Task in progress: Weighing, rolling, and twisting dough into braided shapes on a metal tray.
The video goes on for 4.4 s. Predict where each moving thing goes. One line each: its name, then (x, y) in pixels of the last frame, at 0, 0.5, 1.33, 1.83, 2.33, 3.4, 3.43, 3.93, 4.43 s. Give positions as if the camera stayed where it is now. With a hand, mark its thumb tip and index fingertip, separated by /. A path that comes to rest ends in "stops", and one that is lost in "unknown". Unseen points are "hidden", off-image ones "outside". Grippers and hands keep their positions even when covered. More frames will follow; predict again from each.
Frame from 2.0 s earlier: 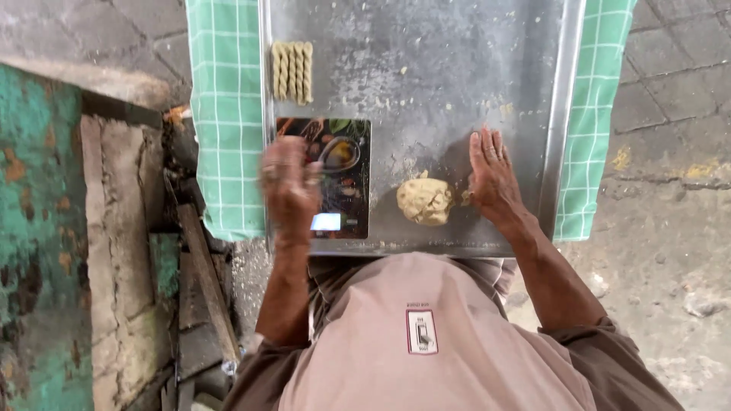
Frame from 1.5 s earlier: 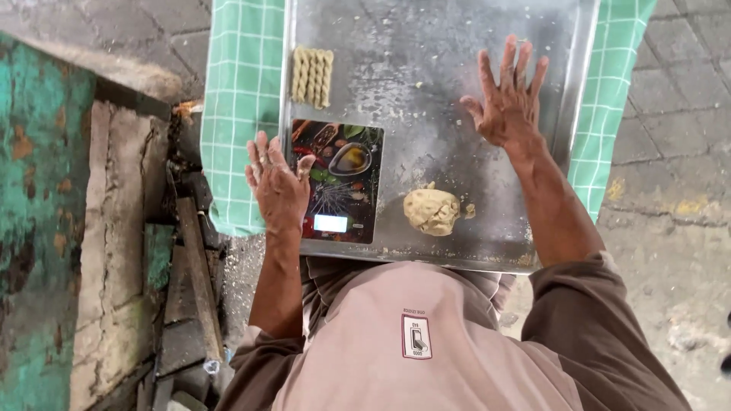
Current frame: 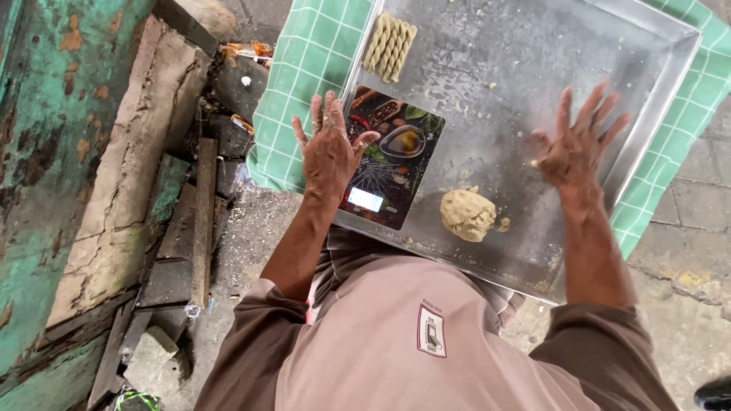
small dough piece (rope/twist): hidden hidden (558, 153) (546, 167) hidden hidden hidden hidden (550, 159)
right hand: (536, 140)/(571, 88) (525, 146)/(557, 109) (571, 111)/(600, 77) (519, 193)/(546, 163) unknown

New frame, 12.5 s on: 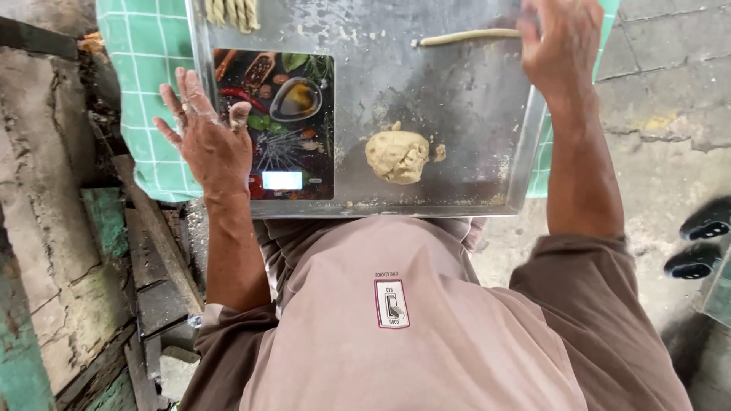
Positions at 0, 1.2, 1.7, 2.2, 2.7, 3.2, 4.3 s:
small dough piece (rope/twist): (477, 35) (467, 33) (477, 38) (485, 43) (453, 62) (437, 96) (415, 128)
left hand: (248, 108)/(186, 76) (251, 109)/(187, 78) (250, 106)/(186, 77) (251, 111)/(188, 80) (242, 110)/(187, 77) (374, 135)/(380, 107) (387, 144)/(400, 132)
right hand: (521, 32)/(525, 20) (442, 131)/(426, 129) unknown

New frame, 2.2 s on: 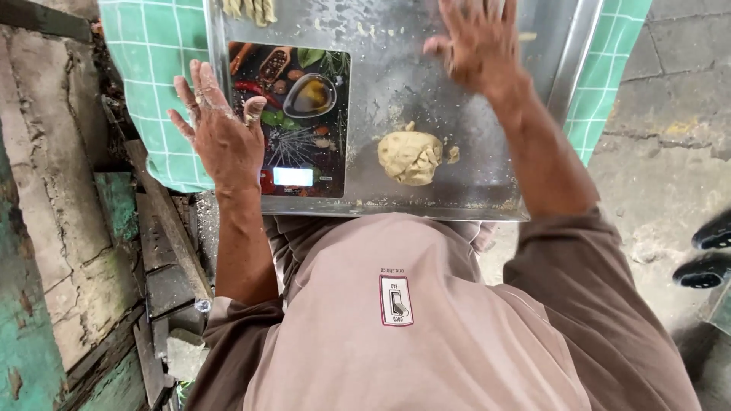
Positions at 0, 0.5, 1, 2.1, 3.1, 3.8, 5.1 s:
small dough piece (rope/twist): (508, 38) (473, 57) (454, 96) (430, 128) (415, 121) (414, 141) (399, 139)
left hand: (262, 102)/(199, 67) (253, 101)/(199, 64) (387, 133)/(394, 103) (400, 142)/(414, 130) (400, 131)/(403, 123) (396, 141)/(397, 137) (372, 125)/(373, 125)
right hand: (415, 36)/outside (485, 53)/(489, 55) (480, 89)/(463, 90) (453, 121)/(440, 116) (420, 135)/(425, 124) (420, 133)/(424, 122) (412, 150)/(413, 138)

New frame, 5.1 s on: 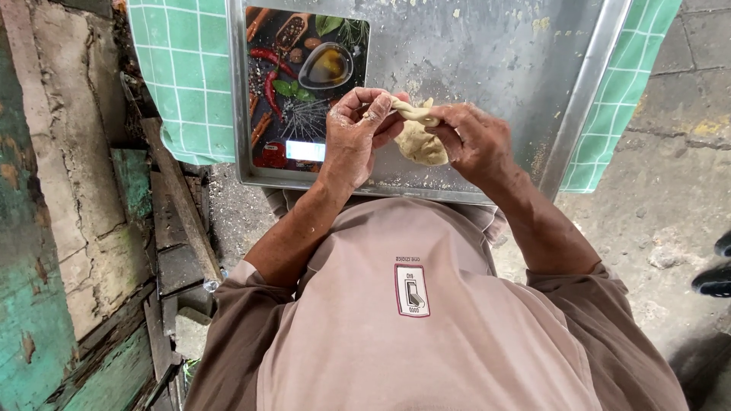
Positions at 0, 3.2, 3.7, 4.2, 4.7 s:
small dough piece (rope/twist): (413, 112) outside stops
left hand: (386, 94)/(388, 95) outside outside/(291, 2) (256, 45)/(253, 16) (254, 56)/(253, 28)
right hand: (426, 124)/(428, 111) outside outside outside outside

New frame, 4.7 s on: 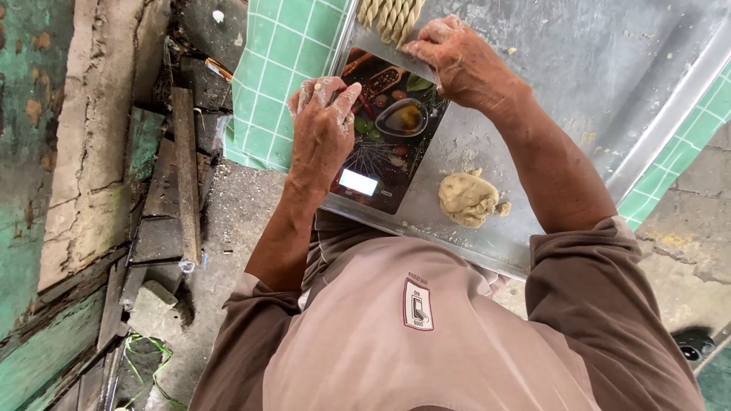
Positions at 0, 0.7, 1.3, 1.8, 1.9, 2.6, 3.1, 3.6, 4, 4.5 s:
left hand: (348, 106)/(357, 86) (338, 114)/(349, 92) (333, 126)/(342, 102) (434, 185)/(448, 179) (452, 205)/(461, 197) (476, 227)/(488, 213) (469, 223)/(483, 210) (479, 220)/(492, 207) (481, 217)/(487, 204) (476, 218)/(483, 203)
right hand: (426, 67)/(405, 46) (420, 63)/(401, 50) (494, 69)/(489, 80) (510, 167)/(512, 166) (516, 176)/(515, 175) (500, 210)/(502, 202) (499, 212)/(508, 202) (508, 201)/(501, 202) (498, 213)/(502, 202) (517, 216)/(507, 203)

